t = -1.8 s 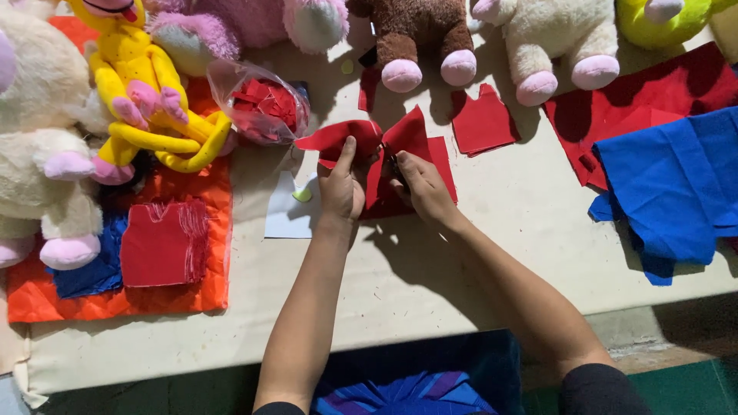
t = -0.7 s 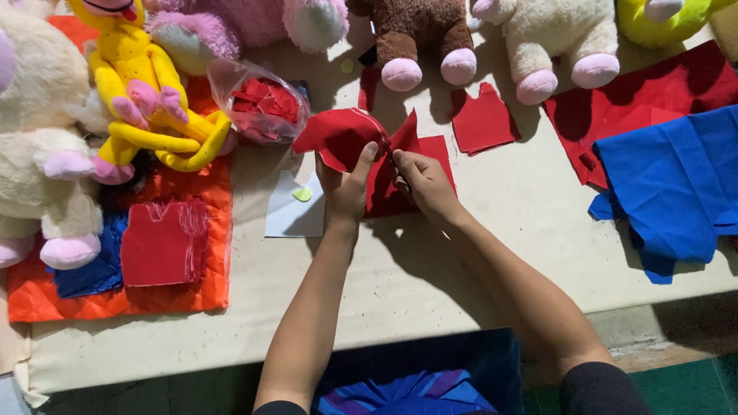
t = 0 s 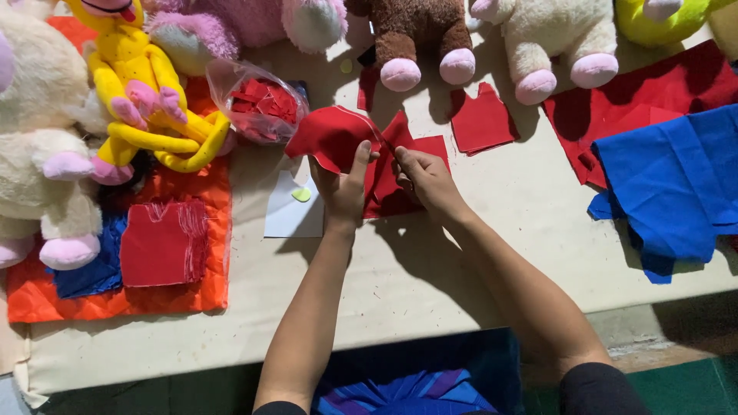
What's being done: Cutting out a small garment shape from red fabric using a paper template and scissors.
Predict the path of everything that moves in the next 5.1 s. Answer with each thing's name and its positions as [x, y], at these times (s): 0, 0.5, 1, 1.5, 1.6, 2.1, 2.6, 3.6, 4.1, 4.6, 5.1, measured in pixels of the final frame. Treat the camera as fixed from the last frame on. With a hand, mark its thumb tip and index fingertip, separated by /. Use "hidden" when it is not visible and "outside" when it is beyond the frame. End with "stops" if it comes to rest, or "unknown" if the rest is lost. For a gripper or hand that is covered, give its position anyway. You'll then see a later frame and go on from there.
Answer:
red fabric piece with chalk outline: [336, 135] [337, 133] [344, 134] [345, 134] [344, 135] [341, 128] [343, 131] [354, 126] stops
left hand: [366, 145]/[339, 125] [363, 142]/[337, 124] [377, 146]/[345, 123] [376, 143]/[350, 126] [376, 138]/[353, 129] [360, 128]/[350, 128] [380, 138]/[364, 128] [389, 146]/[377, 134] [389, 148]/[383, 143] stops
right hand: [398, 146]/[398, 175] [398, 148]/[398, 176] [398, 149]/[393, 172] [395, 149]/[381, 157] [395, 147]/[381, 148] [394, 144]/[382, 164] [394, 145]/[383, 154] [402, 140]/[391, 144] stops

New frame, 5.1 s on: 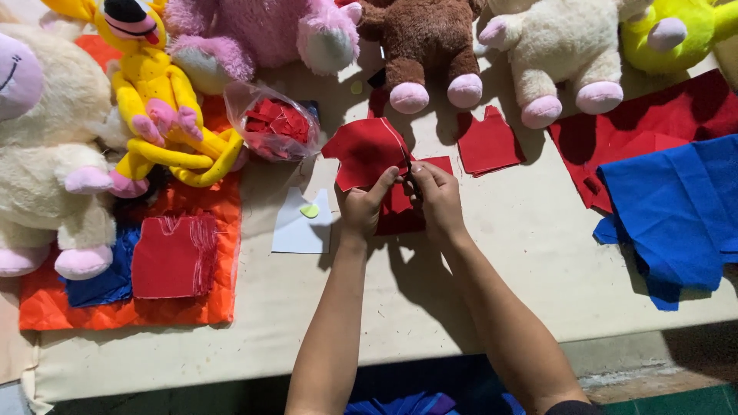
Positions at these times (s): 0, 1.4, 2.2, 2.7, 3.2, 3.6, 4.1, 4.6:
red fabric piece with chalk outline: [367, 151] [374, 151] [380, 156] [382, 155] [383, 158] [384, 159] stops
small dark scissors: [409, 168] [414, 167] [417, 167] [419, 165] [420, 163] stops
left hand: [397, 171]/[389, 161] [411, 176]/[400, 164] [418, 168]/[410, 176] [419, 181]/[409, 183] [421, 190]/[409, 186] [420, 187]/[407, 185] [425, 188]/[408, 181] [429, 190]/[412, 181]
right hand: [415, 165]/[400, 167] [417, 161]/[406, 167] [421, 157]/[409, 163] [426, 156]/[416, 165] [429, 157]/[417, 159] [428, 154]/[416, 157] [433, 153]/[424, 161] [431, 150]/[420, 156]

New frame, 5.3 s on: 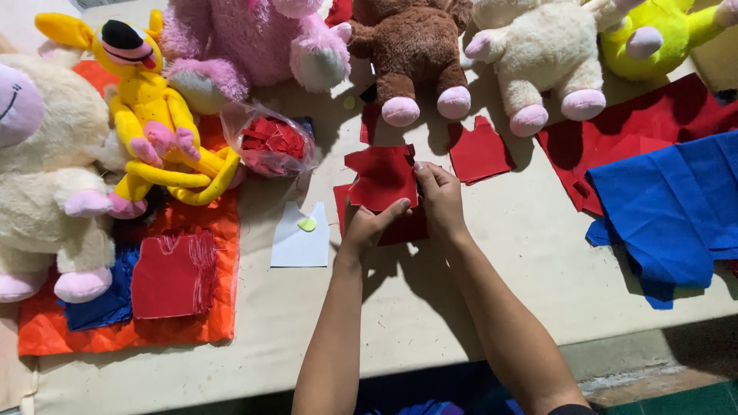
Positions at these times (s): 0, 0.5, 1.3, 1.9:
left hand: [422, 198]/[407, 187] [417, 195]/[406, 184] [423, 200]/[409, 190] [407, 197]/[395, 195]

